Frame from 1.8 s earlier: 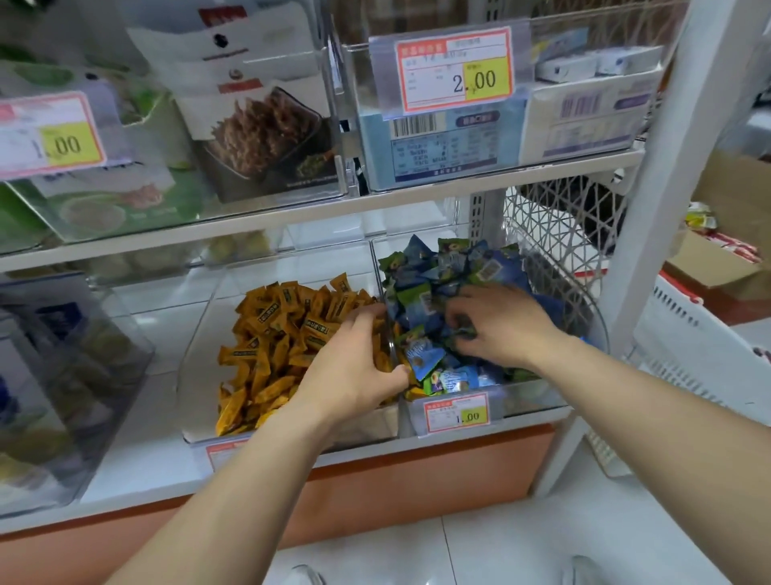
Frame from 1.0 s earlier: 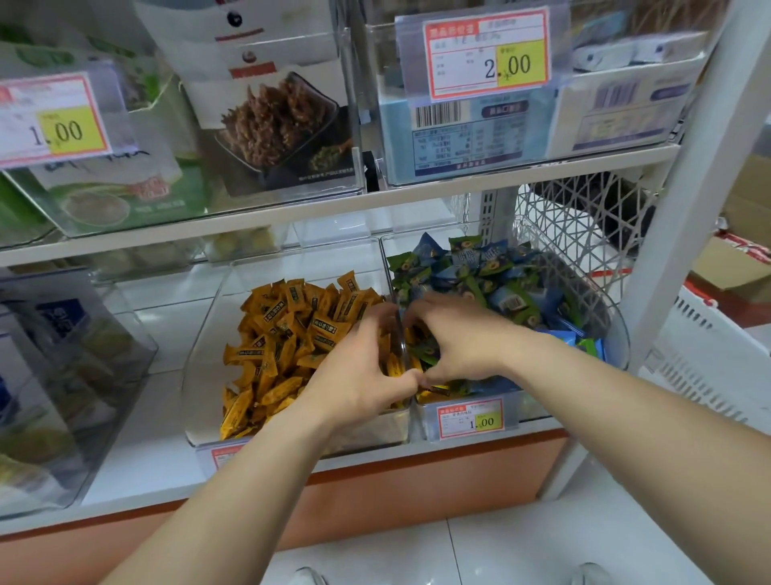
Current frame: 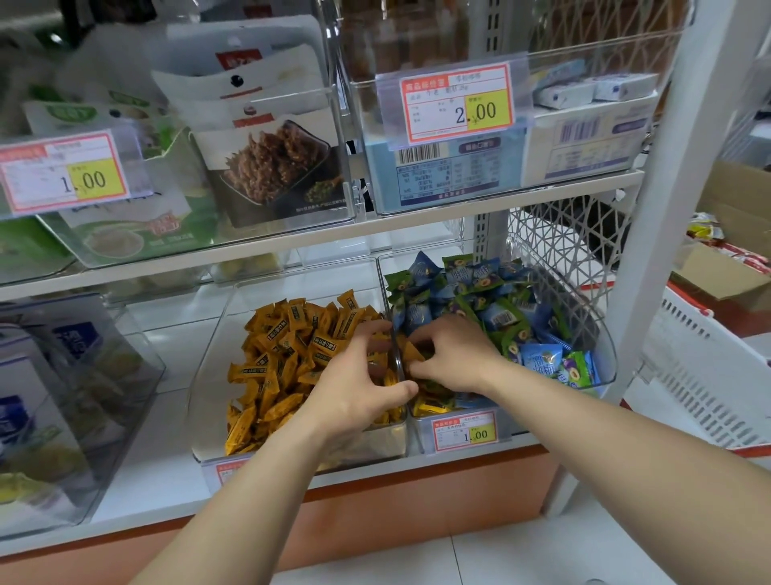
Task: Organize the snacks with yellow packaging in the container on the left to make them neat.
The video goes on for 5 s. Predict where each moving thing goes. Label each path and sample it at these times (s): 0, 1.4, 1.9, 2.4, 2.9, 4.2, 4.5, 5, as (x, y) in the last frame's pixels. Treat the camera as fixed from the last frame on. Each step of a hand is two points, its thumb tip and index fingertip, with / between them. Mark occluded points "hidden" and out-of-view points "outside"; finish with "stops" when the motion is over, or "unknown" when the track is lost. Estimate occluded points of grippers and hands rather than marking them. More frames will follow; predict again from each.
handful of yellow snack packets: (420, 368) (425, 394) (417, 390) (432, 370) (433, 336) (401, 328) hidden hidden
yellow snack packet: hidden hidden hidden hidden hidden (418, 408) (418, 408) (422, 385)
left hand: (417, 384)/(391, 321) (408, 376)/(397, 346) (408, 374)/(395, 344) (411, 377)/(395, 342) (461, 334)/(425, 290) (409, 337)/(392, 295) (362, 342)/(351, 309) (384, 336)/(375, 310)
right hand: (403, 364)/(411, 365) (424, 423)/(426, 381) (416, 411)/(402, 361) (406, 361)/(403, 347) (423, 306)/(416, 316) (415, 345)/(416, 325) (410, 352)/(408, 364) (420, 371)/(413, 351)

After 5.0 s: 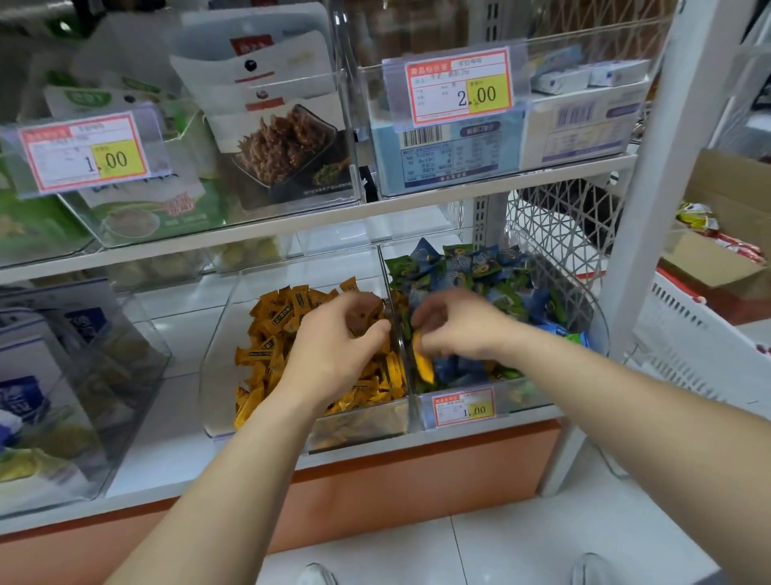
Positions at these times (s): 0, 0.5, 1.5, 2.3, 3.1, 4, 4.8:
small bunch of yellow snack packets: hidden hidden (490, 363) (495, 374) (466, 371) (447, 326) hidden
left hand: (387, 316)/(378, 292) (383, 313)/(376, 284) (472, 354)/(493, 342) (521, 419)/(502, 363) (512, 328)/(489, 333) (472, 280)/(454, 274) (429, 390)/(424, 358)
right hand: (420, 350)/(414, 331) (491, 349)/(474, 353) (525, 355)/(507, 358) (531, 393)/(531, 368) (532, 381)/(516, 366) (464, 356)/(480, 332) (470, 415)/(465, 405)

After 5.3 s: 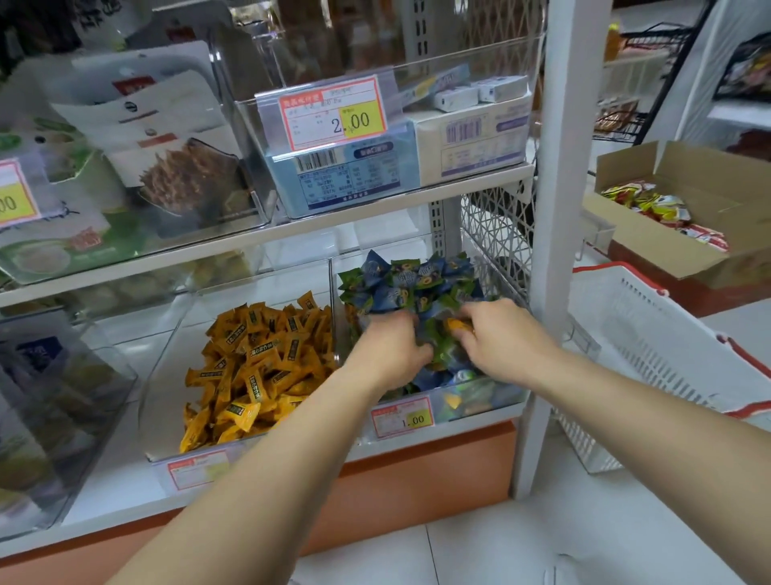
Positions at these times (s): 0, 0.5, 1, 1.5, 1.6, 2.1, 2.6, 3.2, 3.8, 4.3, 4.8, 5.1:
yellow snack packet: (457, 326) (451, 339) (455, 332) (451, 326) (454, 318) (390, 308) (264, 310) hidden hidden hidden hidden hidden
yellow snack packet: hidden hidden hidden (405, 354) (402, 343) (380, 329) hidden hidden hidden hidden hidden hidden
yellow snack packet: hidden hidden hidden hidden hidden hidden hidden hidden hidden (453, 402) (463, 367) (470, 345)
left hand: (429, 345)/(419, 330) (440, 377)/(402, 323) (426, 359)/(412, 347) (428, 369)/(409, 339) (424, 358)/(408, 325) (393, 298)/(403, 299) (301, 318)/(280, 292) (485, 406)/(485, 371) (463, 418)/(451, 371) (449, 422)/(422, 394) (445, 414)/(429, 391) (455, 407)/(431, 394)
right hand: (454, 326)/(454, 323) (449, 336)/(455, 347) (450, 328)/(456, 340) (445, 321)/(440, 317) (447, 313)/(445, 307) (390, 304)/(398, 300) (426, 296)/(417, 289) (496, 389)/(479, 374) (481, 407)/(473, 393) (468, 411)/(457, 387) (448, 394)/(471, 397) (473, 357)/(458, 355)

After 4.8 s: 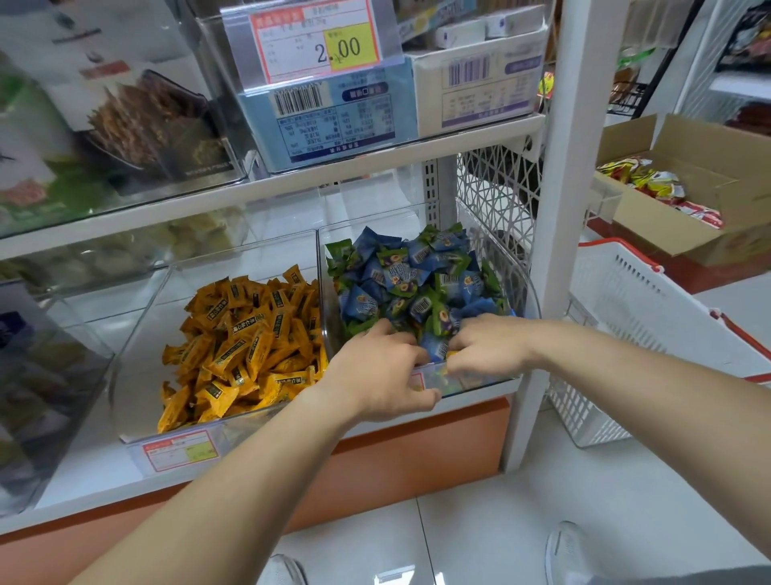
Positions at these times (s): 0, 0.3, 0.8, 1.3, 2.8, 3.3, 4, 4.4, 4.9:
yellow snack packet: (460, 342) (467, 319) (480, 314) (478, 314) (334, 267) hidden hidden hidden hidden
yellow snack packet: hidden hidden hidden hidden hidden hidden (449, 337) (437, 296) (427, 303)
yellow snack packet: hidden hidden hidden hidden hidden hidden (416, 339) (416, 337) (402, 323)
left hand: (440, 390)/(423, 367) (451, 383)/(425, 370) (491, 400)/(478, 344) (484, 402)/(472, 350) (347, 270)/(334, 255) (438, 328)/(440, 315) (436, 352)/(428, 334) (433, 347)/(433, 329) (416, 297)/(418, 283)
right hand: (444, 369)/(467, 373) (470, 332)/(454, 329) (481, 326)/(493, 332) (480, 324)/(495, 328) (412, 280)/(408, 248) (435, 346)/(463, 357) (448, 339)/(443, 322) (436, 289)/(436, 284) (413, 283)/(420, 275)

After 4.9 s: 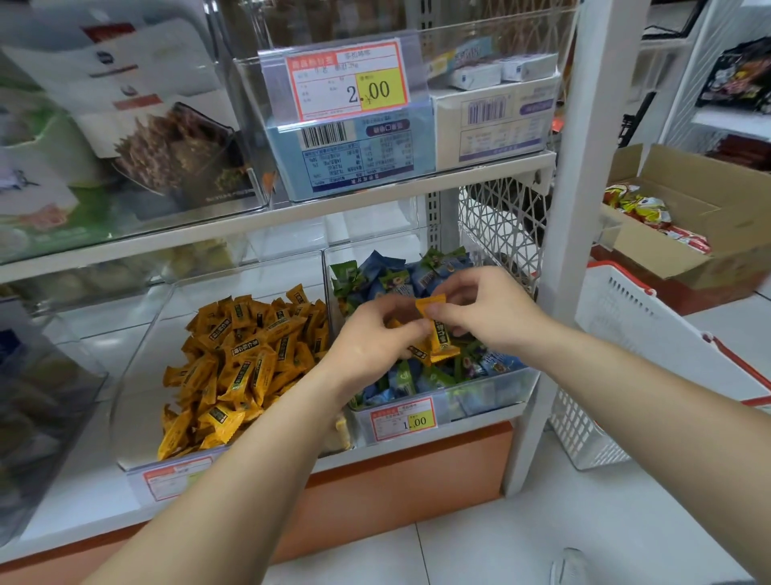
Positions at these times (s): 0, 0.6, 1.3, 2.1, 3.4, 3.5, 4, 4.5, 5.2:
yellow snack packet: (437, 327) (288, 292) hidden hidden hidden hidden hidden hidden hidden
yellow snack packet: hidden hidden hidden (459, 335) (462, 291) (463, 290) (445, 313) (431, 296) hidden
yellow snack packet: hidden hidden hidden hidden hidden hidden (409, 321) (406, 304) hidden
left hand: (427, 321)/(427, 306) (298, 294)/(292, 263) (437, 341)/(437, 350) (446, 370)/(433, 328) (449, 364)/(431, 327) (448, 346)/(423, 311) (431, 341)/(424, 311) (412, 302)/(416, 287) (301, 303)/(284, 274)
right hand: (424, 307)/(430, 300) (462, 347)/(459, 343) (474, 329)/(462, 322) (466, 340)/(467, 339) (461, 290)/(453, 274) (460, 286)/(455, 269) (436, 303)/(427, 308) (428, 278)/(436, 275) (439, 334)/(451, 307)

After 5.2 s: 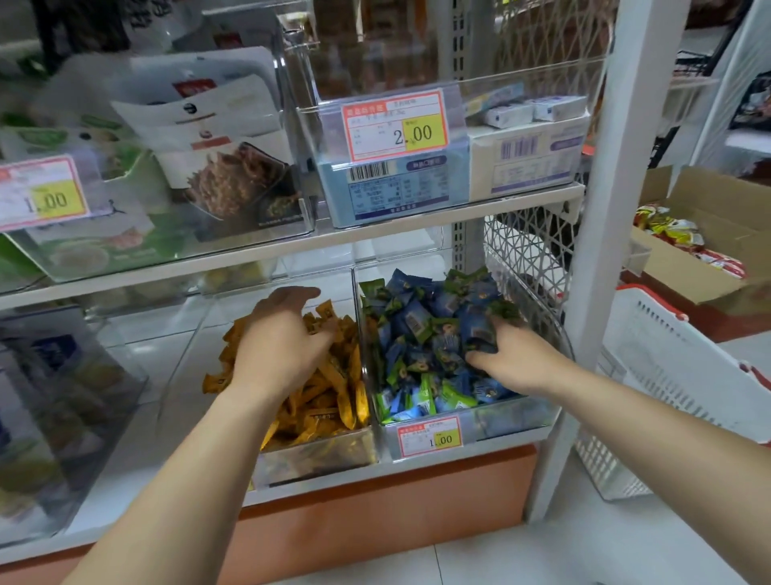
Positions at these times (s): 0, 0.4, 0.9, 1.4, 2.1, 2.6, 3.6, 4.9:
yellow snack packet: hidden hidden (477, 358) (468, 364) (413, 325) (405, 344) (401, 298) (383, 323)
yellow snack packet: hidden hidden hidden hidden hidden hidden (427, 314) (370, 322)
left hand: (334, 319)/(318, 291) (453, 321)/(459, 300) (463, 374)/(461, 368) (436, 357)/(438, 342) (421, 323)/(409, 305) (412, 338)/(400, 334) (391, 292)/(407, 282) (395, 324)/(393, 313)
right hand: (464, 353)/(476, 327) (443, 390)/(440, 365) (476, 369)/(472, 340) (469, 364)/(475, 349) (434, 317)/(425, 298) (451, 315)/(471, 331) (433, 292)/(435, 288) (458, 347)/(450, 343)

